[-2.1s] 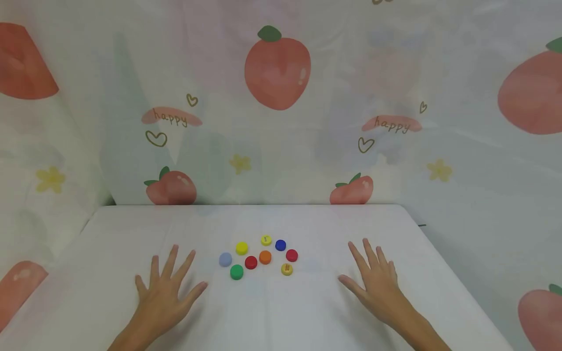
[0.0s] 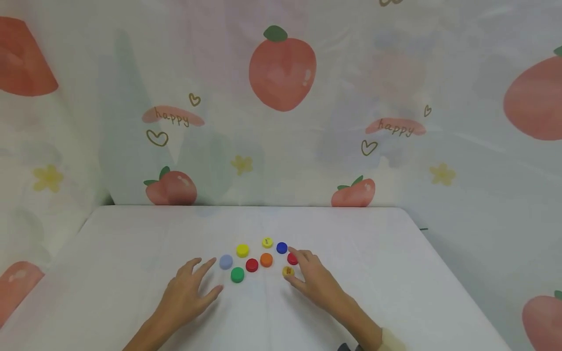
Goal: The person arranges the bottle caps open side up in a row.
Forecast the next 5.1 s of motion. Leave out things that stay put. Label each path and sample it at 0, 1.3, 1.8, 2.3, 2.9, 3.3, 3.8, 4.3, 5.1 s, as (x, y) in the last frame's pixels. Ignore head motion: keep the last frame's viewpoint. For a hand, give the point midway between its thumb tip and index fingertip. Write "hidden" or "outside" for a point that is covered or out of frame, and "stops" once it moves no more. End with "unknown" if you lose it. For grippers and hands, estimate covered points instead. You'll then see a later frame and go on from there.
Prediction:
green bottle cap: (237, 275) (237, 275) (237, 275) (237, 275) (237, 276) (236, 277) (235, 275) (229, 269) (224, 266)
left hand: (229, 273) (239, 279) (241, 282) (243, 280) (245, 281) (245, 282) (243, 277) (237, 265) (231, 265)
right hand: (296, 263) (262, 276) (256, 277) (252, 277) (251, 276) (249, 277) (249, 277) (242, 271) (235, 268)

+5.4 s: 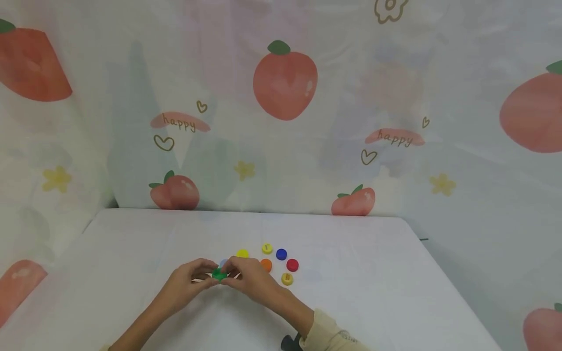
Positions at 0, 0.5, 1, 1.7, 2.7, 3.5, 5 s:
green bottle cap: (219, 276) (214, 285) (205, 303) (199, 313) (199, 317) stops
left hand: (230, 273) (225, 284) (217, 300) (210, 312) (208, 315) (204, 297) (231, 264)
right hand: (232, 277) (228, 288) (219, 303) (215, 313) (218, 313) (240, 275) (241, 264)

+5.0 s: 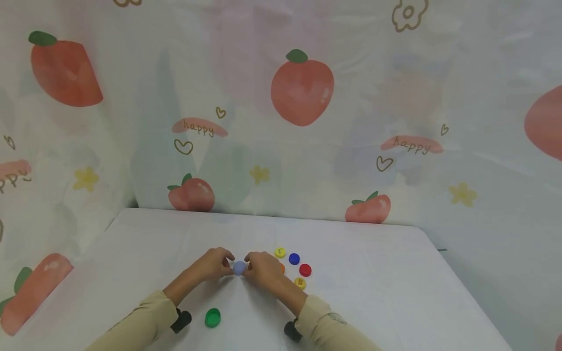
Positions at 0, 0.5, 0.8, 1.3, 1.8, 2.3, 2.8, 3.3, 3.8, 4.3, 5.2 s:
pale blue bottle cap: (239, 268) (239, 267) (238, 267) (238, 265) (235, 260) (236, 260) (239, 265) (241, 276) (241, 283) (243, 294) (237, 313)
left hand: (245, 266) (246, 267) (247, 268) (246, 264) (246, 259) (247, 260) (246, 263) (249, 276) (252, 283) (253, 293) (247, 307)
right hand: (254, 266) (251, 267) (251, 268) (250, 267) (247, 261) (249, 261) (250, 266) (253, 275) (253, 282) (255, 295) (249, 313)

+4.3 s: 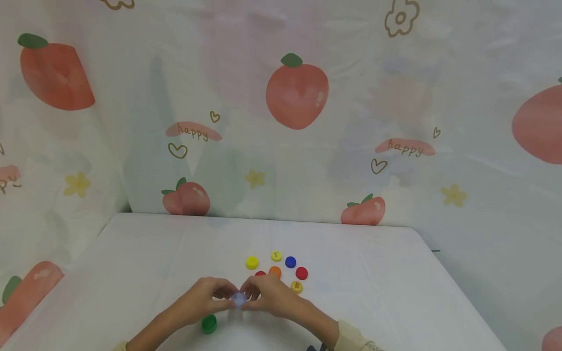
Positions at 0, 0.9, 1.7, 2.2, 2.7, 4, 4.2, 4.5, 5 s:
pale blue bottle cap: (239, 299) (232, 318) stops
left hand: (249, 298) (243, 313) (240, 311) (245, 283) (247, 271) (259, 263) stops
right hand: (251, 300) (245, 318) (247, 315) (259, 281) (268, 262) (264, 263) stops

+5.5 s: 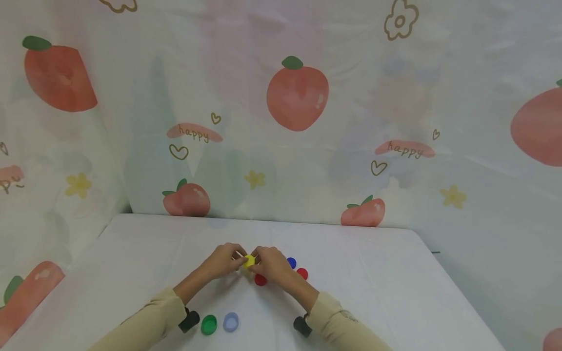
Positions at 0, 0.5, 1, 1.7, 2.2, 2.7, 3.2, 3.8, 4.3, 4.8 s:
plain yellow bottle cap: (249, 261) (250, 257) (256, 260) (255, 272) (255, 280) (255, 295) (253, 311) (250, 317) stops
left hand: (257, 259) (259, 255) (266, 259) (264, 271) (266, 278) (265, 292) (263, 308) (261, 314) (259, 310) (262, 273)
right hand: (260, 263) (261, 257) (268, 261) (267, 276) (269, 285) (265, 296) (264, 311) (262, 317) (263, 317) (283, 285)

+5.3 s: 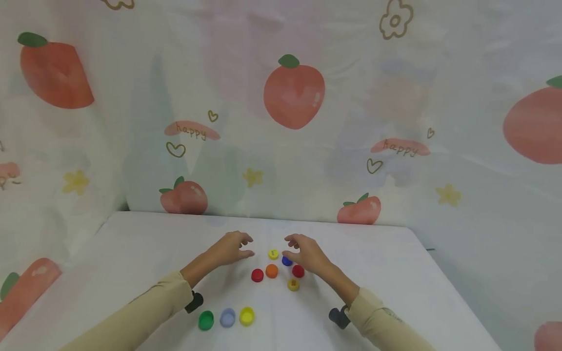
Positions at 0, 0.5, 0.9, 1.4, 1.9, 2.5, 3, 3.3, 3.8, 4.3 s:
light yellow bottle cap with printed mark: (273, 253) (273, 253) (273, 253) (273, 254) (274, 250) (274, 241) (275, 246) (277, 252) (278, 269) (272, 287)
left hand: (264, 249) (272, 247) (276, 248) (279, 252) (281, 250) (283, 236) (284, 244) (283, 250) (283, 270) (279, 285)
right hand: (294, 246) (287, 248) (286, 253) (285, 256) (284, 252) (285, 244) (286, 246) (286, 254) (287, 270) (281, 290)

